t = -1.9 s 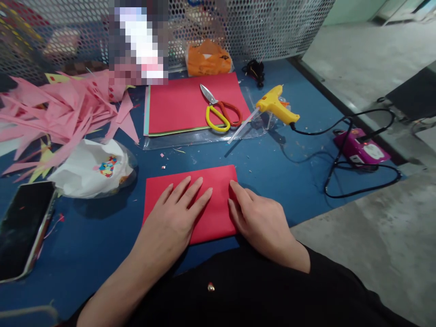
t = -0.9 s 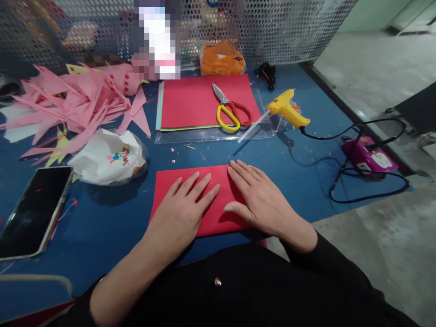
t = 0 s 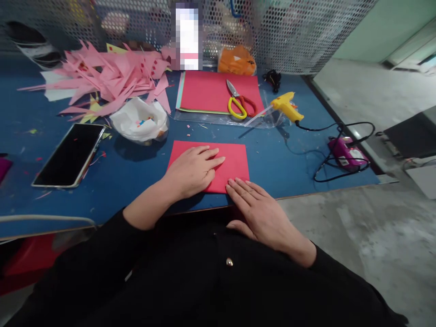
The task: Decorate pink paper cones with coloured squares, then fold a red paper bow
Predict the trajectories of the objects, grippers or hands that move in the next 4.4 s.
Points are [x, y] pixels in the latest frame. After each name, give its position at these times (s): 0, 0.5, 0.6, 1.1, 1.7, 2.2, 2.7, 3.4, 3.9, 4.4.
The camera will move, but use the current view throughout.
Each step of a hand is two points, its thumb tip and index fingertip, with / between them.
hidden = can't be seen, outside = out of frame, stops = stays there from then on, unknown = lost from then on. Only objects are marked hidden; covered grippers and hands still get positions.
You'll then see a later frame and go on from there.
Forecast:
left hand: [214, 167]/[223, 160] [224, 163]/[224, 162] [224, 163]/[225, 162] [224, 162]/[223, 160] [224, 164]/[223, 160] [219, 172]/[222, 158] [187, 184]/[186, 161] [212, 217]/[216, 188] [189, 216]/[184, 190] [218, 176]/[212, 152]
right hand: [223, 224]/[225, 187] [197, 216]/[211, 175] [187, 215]/[200, 173] [159, 245]/[162, 195] [234, 224]/[239, 190] [208, 208]/[223, 165] [209, 212]/[223, 166] [189, 230]/[190, 173] [227, 225]/[234, 172] [230, 215]/[231, 166]

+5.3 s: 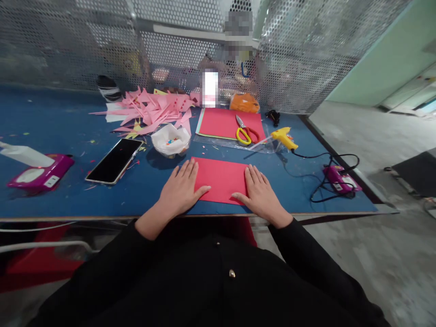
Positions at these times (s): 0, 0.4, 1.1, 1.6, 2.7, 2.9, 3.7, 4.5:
folded red paper sheet: [219, 181] [216, 183] [214, 181] [208, 177] [215, 175] stops
left hand: [209, 186]/[196, 164] [225, 208]/[220, 182] [223, 203]/[228, 198] [211, 189]/[215, 190] [211, 168]/[207, 175] [210, 170]/[206, 175] [206, 169]/[203, 174] [206, 171]/[203, 171]
right hand: [230, 196]/[244, 169] [239, 169]/[243, 166] [242, 167]/[236, 163] [244, 182]/[236, 181] [244, 174]/[242, 172] stops

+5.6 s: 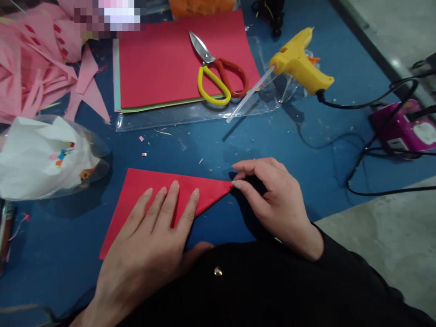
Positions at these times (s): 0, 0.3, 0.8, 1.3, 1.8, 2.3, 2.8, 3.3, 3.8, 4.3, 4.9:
folded red paper sheet: [160, 202] [161, 203] [163, 207] [166, 207] [159, 211] [163, 215] [164, 217] [160, 220] [166, 212] [163, 211] [156, 216]
left hand: [204, 239]/[197, 191] [207, 242]/[204, 191] [211, 239]/[207, 195] [212, 236]/[200, 195] [206, 254]/[189, 195] [148, 221]/[184, 199] [150, 222]/[182, 187] [147, 221]/[179, 185] [158, 217]/[178, 185] [160, 260]/[166, 229] [181, 279]/[171, 238]
right hand: [238, 177]/[234, 171] [236, 180]/[230, 173] [245, 178]/[234, 170] [224, 241]/[223, 192] [198, 247]/[193, 202] [183, 263]/[181, 212] [168, 295]/[153, 247] outside/[127, 326] [207, 250]/[219, 183] [216, 220]/[220, 184] [185, 260]/[172, 220]

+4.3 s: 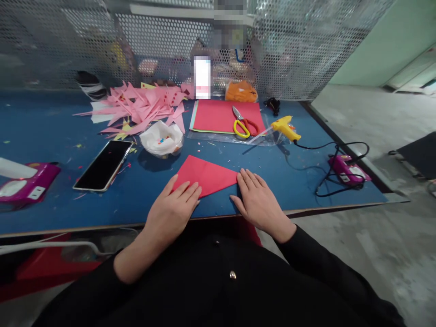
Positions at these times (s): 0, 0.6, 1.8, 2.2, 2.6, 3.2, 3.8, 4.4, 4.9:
folded red paper sheet: [204, 177] [201, 177] [200, 176] [205, 155] [195, 133] [201, 143] [217, 133] [203, 146] [191, 122]
left hand: [199, 200]/[203, 188] [207, 217]/[205, 193] [194, 200]/[193, 196] [201, 152]/[201, 157] [184, 105]/[181, 117] [190, 119]/[185, 132] [150, 87]/[157, 96] [196, 119]/[195, 130] [165, 103]/[166, 112]
right hand: [232, 195]/[238, 174] [207, 214]/[206, 186] [215, 190]/[207, 183] [209, 154]/[209, 157] [210, 117]/[224, 132] [223, 121]/[222, 124] [240, 116]/[245, 128] [222, 129]/[229, 138] [254, 114]/[254, 117]

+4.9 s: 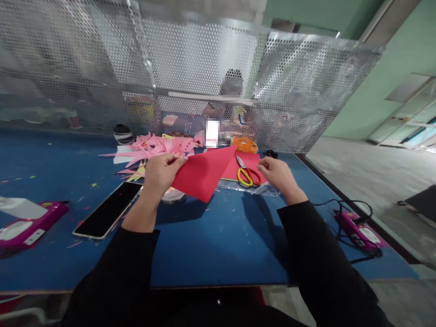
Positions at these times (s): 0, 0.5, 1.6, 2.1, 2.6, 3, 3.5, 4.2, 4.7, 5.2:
folded red paper sheet: [204, 173] [207, 174] [226, 177] [228, 179] [232, 202] [240, 195] [226, 174] [222, 170] stops
scissors with red and yellow handles: [246, 173] [240, 172] [279, 175] [287, 177] [284, 182] [269, 182] [277, 179] [265, 185] [265, 189] [267, 190]
left hand: [185, 158]/[184, 164] [192, 162]/[193, 166] [209, 167]/[210, 173] [209, 159]/[212, 175] unknown
right hand: [259, 166]/[259, 168] [240, 170]/[243, 166] [255, 161]/[261, 161] [254, 166]/[260, 160] [249, 173]/[254, 160] [246, 173]/[250, 163] [249, 167]/[253, 162] [241, 171]/[244, 166] stops

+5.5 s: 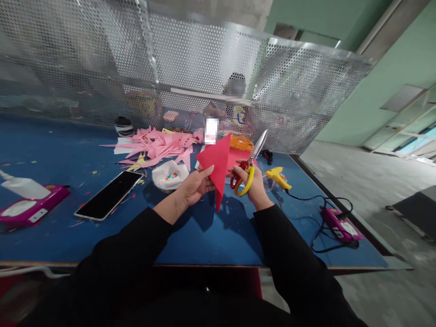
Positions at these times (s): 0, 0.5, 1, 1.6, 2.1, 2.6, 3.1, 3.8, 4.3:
folded red paper sheet: [216, 163] [216, 162] [215, 163] [216, 162] [214, 166] [213, 166] [200, 157] [199, 165] [199, 162]
scissors with red and yellow handles: [249, 164] [249, 164] [247, 166] [248, 165] [243, 168] [247, 168] [248, 174] [246, 175] [248, 196]
left hand: [215, 166]/[217, 168] [216, 165]/[218, 168] [216, 166]/[218, 168] [216, 166]/[218, 168] [214, 165]/[218, 167] [215, 164]/[217, 165] [199, 160]/[202, 160] [199, 166]/[201, 167] [202, 166]/[204, 166]
right hand: [233, 165]/[237, 162] [232, 166]/[236, 162] [231, 166]/[236, 163] [232, 166]/[236, 163] [227, 170]/[233, 166] [232, 167]/[236, 165] [233, 172]/[239, 170] [230, 176]/[239, 171] [224, 201]/[237, 187]

